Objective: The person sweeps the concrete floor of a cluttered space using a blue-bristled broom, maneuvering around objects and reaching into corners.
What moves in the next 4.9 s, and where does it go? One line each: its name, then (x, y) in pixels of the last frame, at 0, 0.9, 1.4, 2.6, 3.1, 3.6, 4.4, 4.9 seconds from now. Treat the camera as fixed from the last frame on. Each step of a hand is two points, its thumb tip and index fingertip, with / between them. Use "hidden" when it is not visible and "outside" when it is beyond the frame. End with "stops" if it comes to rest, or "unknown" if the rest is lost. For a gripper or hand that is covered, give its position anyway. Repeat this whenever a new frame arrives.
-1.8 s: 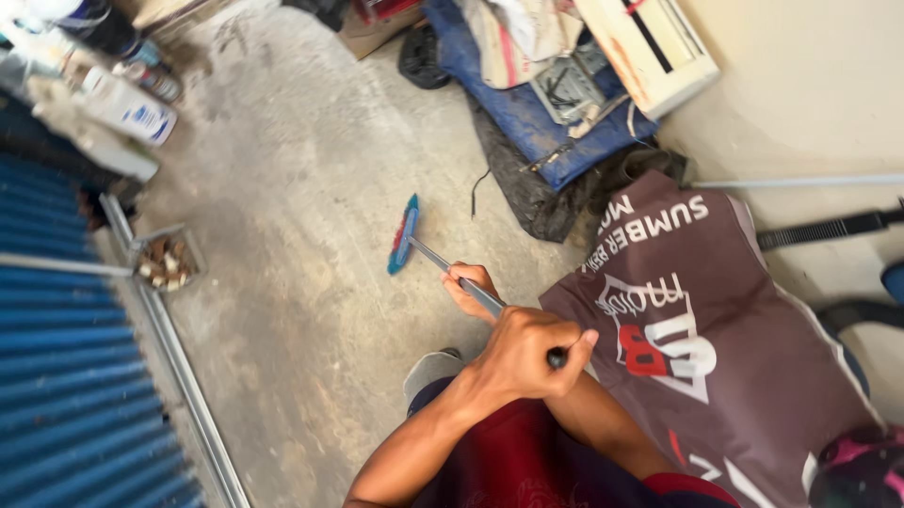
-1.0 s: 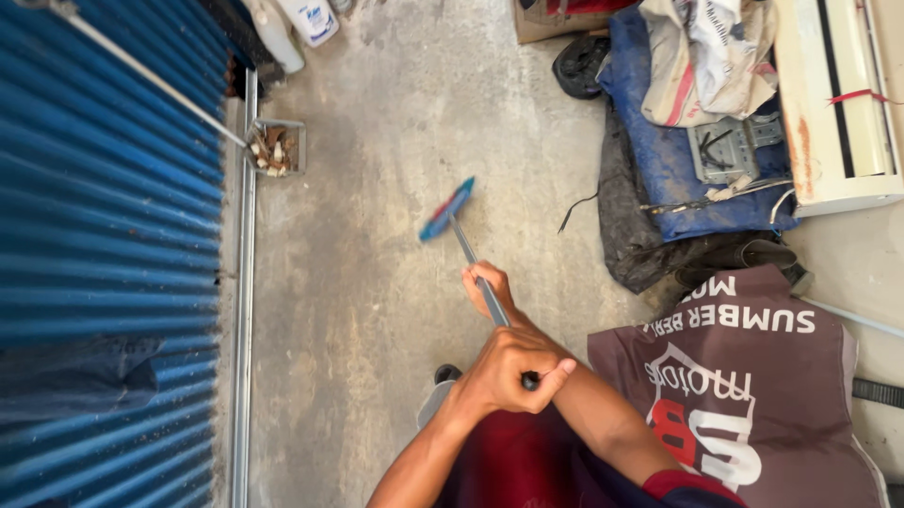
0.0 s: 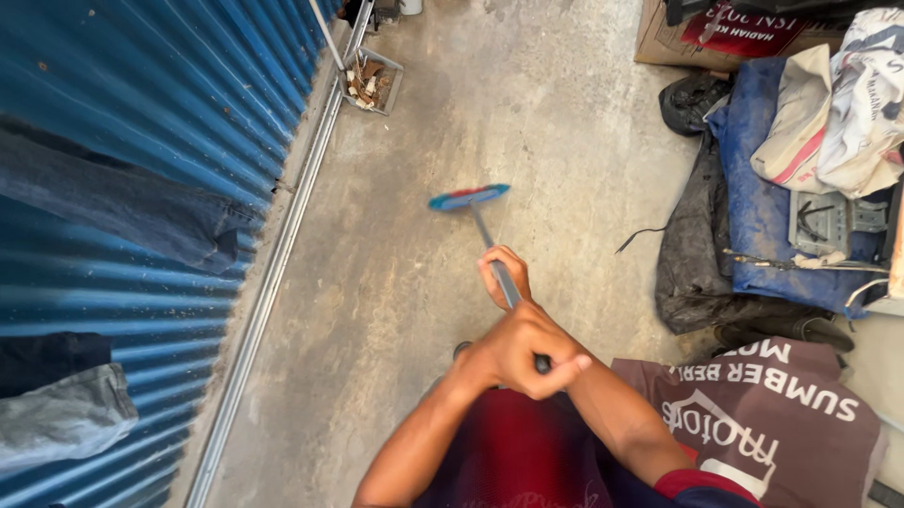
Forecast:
blue-bristled broom with gray handle: (484, 234) (437, 216) (382, 308) (417, 136) (345, 216) (337, 151) (290, 91) (303, 63)
left hand: (583, 361)/(546, 369) (490, 301)/(467, 325) (480, 203)/(439, 227) (462, 127)/(451, 170) (472, 69)/(451, 105) (296, 156)/(289, 197) (296, 19)/(283, 63) outside
right hand: (479, 258)/(485, 261) (426, 244)/(437, 250) (399, 282)/(399, 280) (420, 177)/(443, 177) (378, 209)/(396, 221) (354, 204)/(364, 205) (336, 146)/(351, 146) (348, 115)/(366, 122)

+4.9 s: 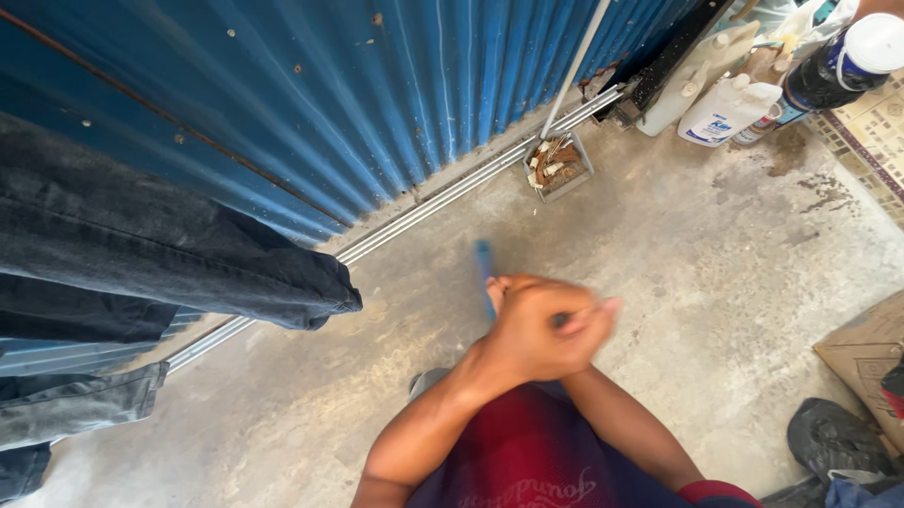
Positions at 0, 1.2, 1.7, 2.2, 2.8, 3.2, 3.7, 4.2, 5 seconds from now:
blue-bristled broom with gray handle: (486, 274) (466, 230) (529, 223) (579, 234) (574, 306) (667, 267) (679, 307) (688, 287) (642, 328)
left hand: (608, 309)/(553, 335) (580, 260)/(530, 271) (494, 280)/(455, 232) (586, 317)/(542, 291) (692, 300)/(640, 268) (694, 365)/(646, 336) (702, 275)/(671, 242) (684, 207)/(665, 181) (542, 397)/(546, 352)
right hand: (493, 290)/(504, 305) (480, 243)/(485, 251) (483, 252)/(488, 252) (560, 243)/(556, 260) (590, 276)/(578, 285) (613, 266)/(607, 285) (605, 266)/(596, 280) (613, 248)/(604, 261) (588, 305)/(584, 316)

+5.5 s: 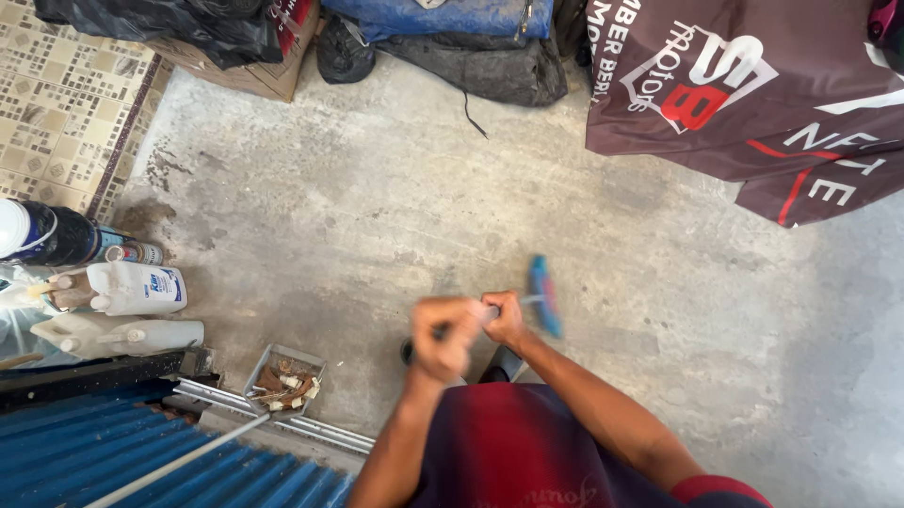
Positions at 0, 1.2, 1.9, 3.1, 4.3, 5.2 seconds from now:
blue-bristled broom with gray handle: (528, 299) (339, 217) (509, 140) (383, 48) outside outside
left hand: (478, 309)/(475, 330) (436, 245)/(409, 266) (463, 107)/(465, 128) outside/(463, 3) outside outside
right hand: (475, 307)/(488, 313) (364, 242)/(378, 251) (471, 194)/(485, 191) (404, 106)/(414, 97) (391, 51)/(396, 44) (371, 42)/(375, 41)

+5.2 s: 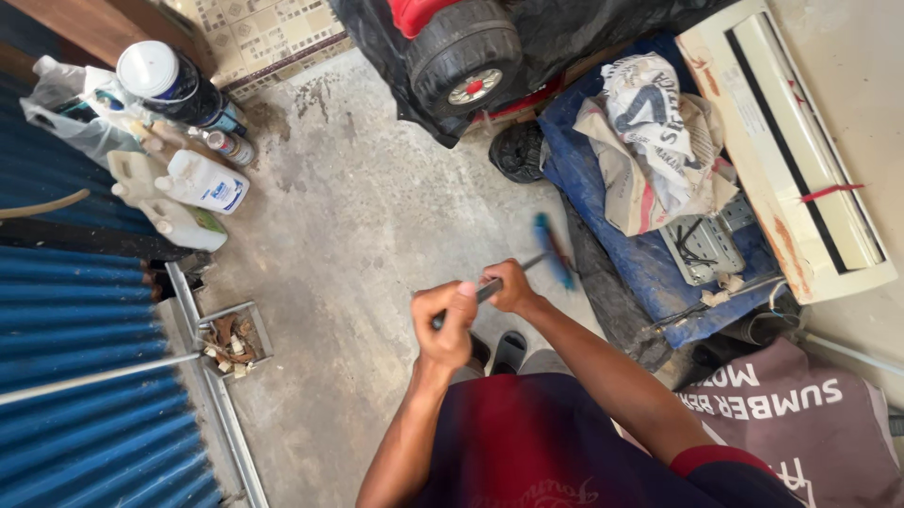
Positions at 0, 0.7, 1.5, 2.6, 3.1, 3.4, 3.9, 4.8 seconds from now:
blue-bristled broom with gray handle: (530, 264) (495, 242) (501, 190) (352, 304) (237, 431) (281, 432) (211, 441) (132, 392)
left hand: (467, 283)/(468, 317) (376, 249)/(389, 284) (410, 181)/(420, 217) (401, 290)/(395, 325) (275, 369)/(291, 399) (210, 439)/(234, 475) (210, 474)/outside (44, 273)/(90, 297)
right hand: (482, 289)/(488, 288) (458, 267)/(468, 265) (464, 231)/(471, 228) (384, 319)/(387, 312) (297, 372)/(313, 381) (291, 405)/(314, 398) (285, 405)/(300, 396) (188, 359)/(185, 361)

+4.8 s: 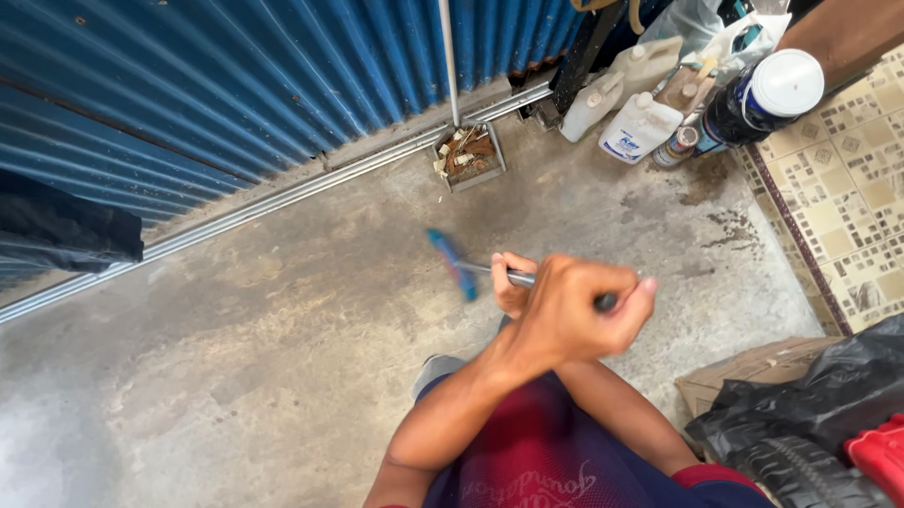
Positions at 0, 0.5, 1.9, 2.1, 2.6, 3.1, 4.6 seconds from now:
blue-bristled broom with gray handle: (480, 270) (509, 242) (450, 187) (422, 134) (521, 222) (526, 137) (469, 77)
left hand: (644, 290)/(609, 317) (628, 260)/(580, 284) (465, 152)/(434, 172) (474, 186)/(449, 199) (468, 97)/(454, 134) (562, 173)/(526, 184) (452, 106)/(419, 105)
right hand: (495, 269)/(493, 264) (517, 246)/(524, 260) (488, 197)/(477, 211) (437, 171)/(439, 175) (495, 217)/(501, 225) (503, 158)/(504, 183) (461, 104)/(459, 121)

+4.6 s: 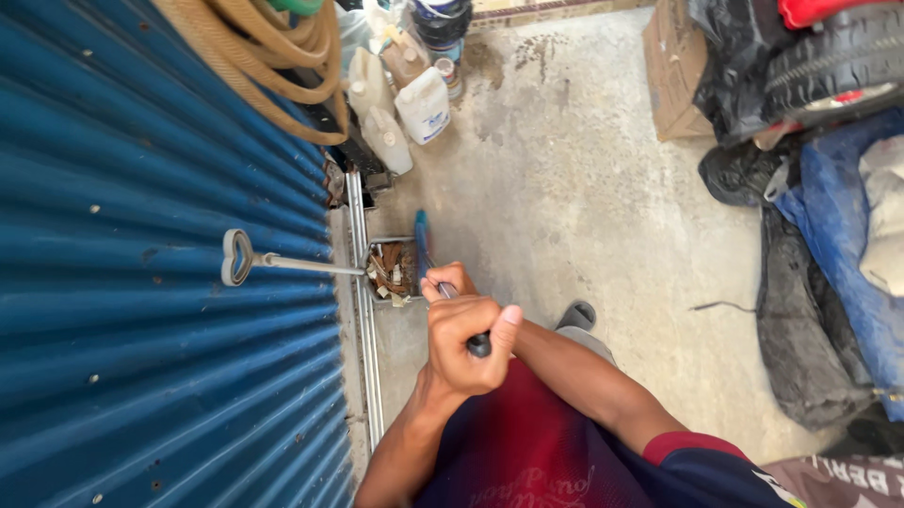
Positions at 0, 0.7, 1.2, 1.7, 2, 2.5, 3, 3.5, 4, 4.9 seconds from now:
blue-bristled broom with gray handle: (429, 268) (627, 251) (813, 310) (870, 246) (898, 313) outside outside outside outside (804, 130)
left hand: (514, 305)/(494, 337) (781, 319)/(738, 336) (861, 245)/(825, 277) outside outside outside outside outside outside outside
right hand: (424, 278)/(437, 285) (574, 288)/(587, 295) (692, 294)/(695, 295) (752, 264)/(770, 270) (755, 288)/(760, 297) (793, 216)/(821, 220) (780, 208)/(790, 217) (816, 208)/(827, 209) (823, 195)/(834, 198) (713, 196)/(732, 194)

